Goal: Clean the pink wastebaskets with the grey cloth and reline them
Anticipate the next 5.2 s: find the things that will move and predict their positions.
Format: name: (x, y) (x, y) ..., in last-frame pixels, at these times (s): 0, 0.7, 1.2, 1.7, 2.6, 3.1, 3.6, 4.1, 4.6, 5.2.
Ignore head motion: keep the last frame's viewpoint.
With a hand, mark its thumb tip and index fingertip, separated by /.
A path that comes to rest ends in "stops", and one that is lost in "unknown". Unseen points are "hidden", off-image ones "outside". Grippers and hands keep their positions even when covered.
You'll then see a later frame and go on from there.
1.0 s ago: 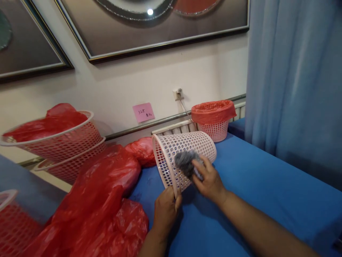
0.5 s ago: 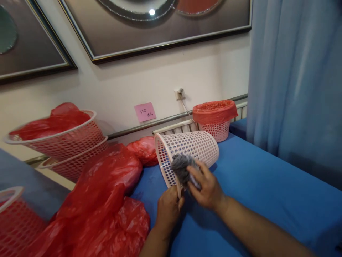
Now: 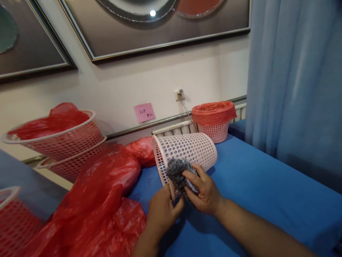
grey cloth: (180, 173) (198, 156) (211, 150) (216, 149) (184, 169) (203, 155) (196, 157) (181, 171) (185, 168) (187, 167)
left hand: (180, 195)/(178, 196) (174, 188)/(174, 199) (177, 193)/(177, 203) (180, 195)/(180, 206) unknown
right hand: (187, 188)/(181, 173) (202, 163)/(201, 151) (212, 152)/(213, 143) (217, 149)/(219, 141) (193, 179)/(187, 166) (205, 160)/(206, 150) (202, 166)/(200, 154) (191, 181)/(186, 167) (196, 174)/(191, 160) (195, 177)/(189, 164)

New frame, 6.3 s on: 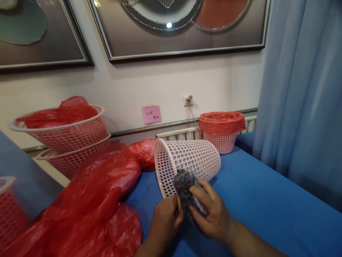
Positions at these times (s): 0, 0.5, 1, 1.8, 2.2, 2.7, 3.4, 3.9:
grey cloth: (186, 188) (216, 164) (223, 163) (193, 180) (205, 167) (185, 187) (202, 167) (185, 190)
left hand: (179, 205)/(181, 213) (180, 205)/(181, 216) (183, 208)/(183, 217) (194, 218)/(192, 206) (187, 204)/(190, 194) (184, 203)/(187, 203) (188, 204)/(191, 199) (188, 209)/(189, 203)
right hand: (195, 201)/(189, 184) (218, 166)/(219, 157) (223, 161)/(224, 155) (203, 198)/(200, 180) (211, 175)/(210, 161) (193, 205)/(187, 185) (209, 178)/(207, 163) (195, 215)/(188, 195)

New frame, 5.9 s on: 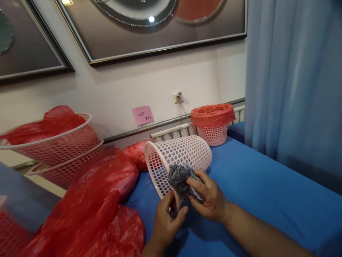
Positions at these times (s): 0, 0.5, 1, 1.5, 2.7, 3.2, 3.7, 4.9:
pink mesh wastebasket: (177, 163) (175, 169) (172, 168) (178, 164) (174, 168) (175, 166) (175, 165) (172, 169)
grey cloth: (181, 180) (212, 157) (195, 165) (182, 183) (209, 159) (203, 160) (180, 185) (207, 160)
left hand: (186, 205)/(181, 208) (182, 213)/(183, 216) (177, 220)/(187, 199) (178, 211)/(184, 204) (176, 216)/(187, 206) (178, 210)/(185, 196) (185, 207)/(183, 193) (179, 207)/(186, 206)
right hand: (193, 194)/(186, 179) (213, 157)/(212, 149) (202, 172)/(198, 159) (193, 200)/(185, 184) (210, 160)/(209, 151) (208, 165)/(205, 154) (191, 201)/(183, 184) (209, 160)/(208, 151)

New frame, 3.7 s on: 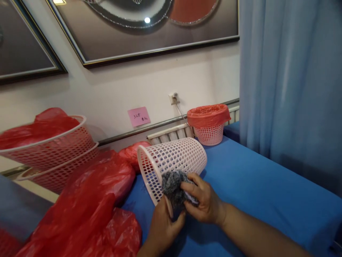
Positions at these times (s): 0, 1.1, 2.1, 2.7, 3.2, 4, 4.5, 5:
grey cloth: (176, 187) (203, 161) (176, 189) (208, 156) (200, 160) (213, 156) (181, 177) (180, 185)
left hand: (181, 209)/(179, 194) (176, 208)/(182, 208) (182, 215)/(181, 205) (174, 213)/(181, 202) (171, 215)/(184, 196) (174, 209)/(183, 196) unknown
right hand: (187, 202)/(179, 186) (205, 161)/(204, 152) (187, 207)/(178, 190) (211, 157)/(210, 148) (204, 163)/(203, 153) (213, 156)/(212, 150) (195, 186)/(188, 172) (193, 198)/(183, 183)

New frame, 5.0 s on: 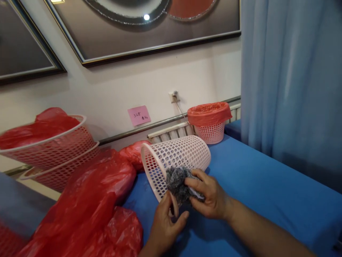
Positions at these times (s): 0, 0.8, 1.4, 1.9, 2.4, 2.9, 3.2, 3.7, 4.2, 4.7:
pink mesh wastebasket: hidden (166, 173) (169, 171) (172, 169) (175, 163) (172, 167) (168, 168) (172, 168) (174, 166) (173, 170)
grey cloth: (180, 184) (184, 180) (212, 158) (198, 161) (178, 191) (201, 157) (199, 160) (209, 156) (181, 182) (197, 164)
right hand: (193, 197)/(183, 183) (196, 187)/(189, 173) (212, 156)/(211, 150) (204, 165)/(201, 153) (190, 203)/(180, 187) (207, 162)/(205, 151) (204, 164)/(201, 153) (211, 156)/(210, 149) (194, 194)/(185, 179) (203, 169)/(200, 156)

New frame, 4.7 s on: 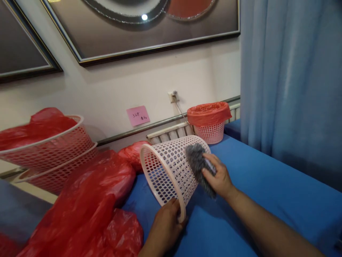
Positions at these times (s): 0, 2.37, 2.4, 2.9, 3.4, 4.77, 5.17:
grey cloth: (198, 163) (193, 167) (188, 173) (178, 206) (182, 202) (191, 179) (183, 194)
left hand: (183, 219)/(188, 208) (186, 220)/(190, 201) (186, 220)/(190, 201) (168, 219)/(176, 198) (165, 207)/(171, 196) (184, 211)/(184, 205) (177, 209)/(183, 209)
right hand: (204, 169)/(201, 155) (203, 175)/(197, 162) (199, 183)/(191, 170) (197, 214)/(185, 211) (200, 208)/(183, 198) (200, 182)/(195, 169) (198, 202)/(185, 191)

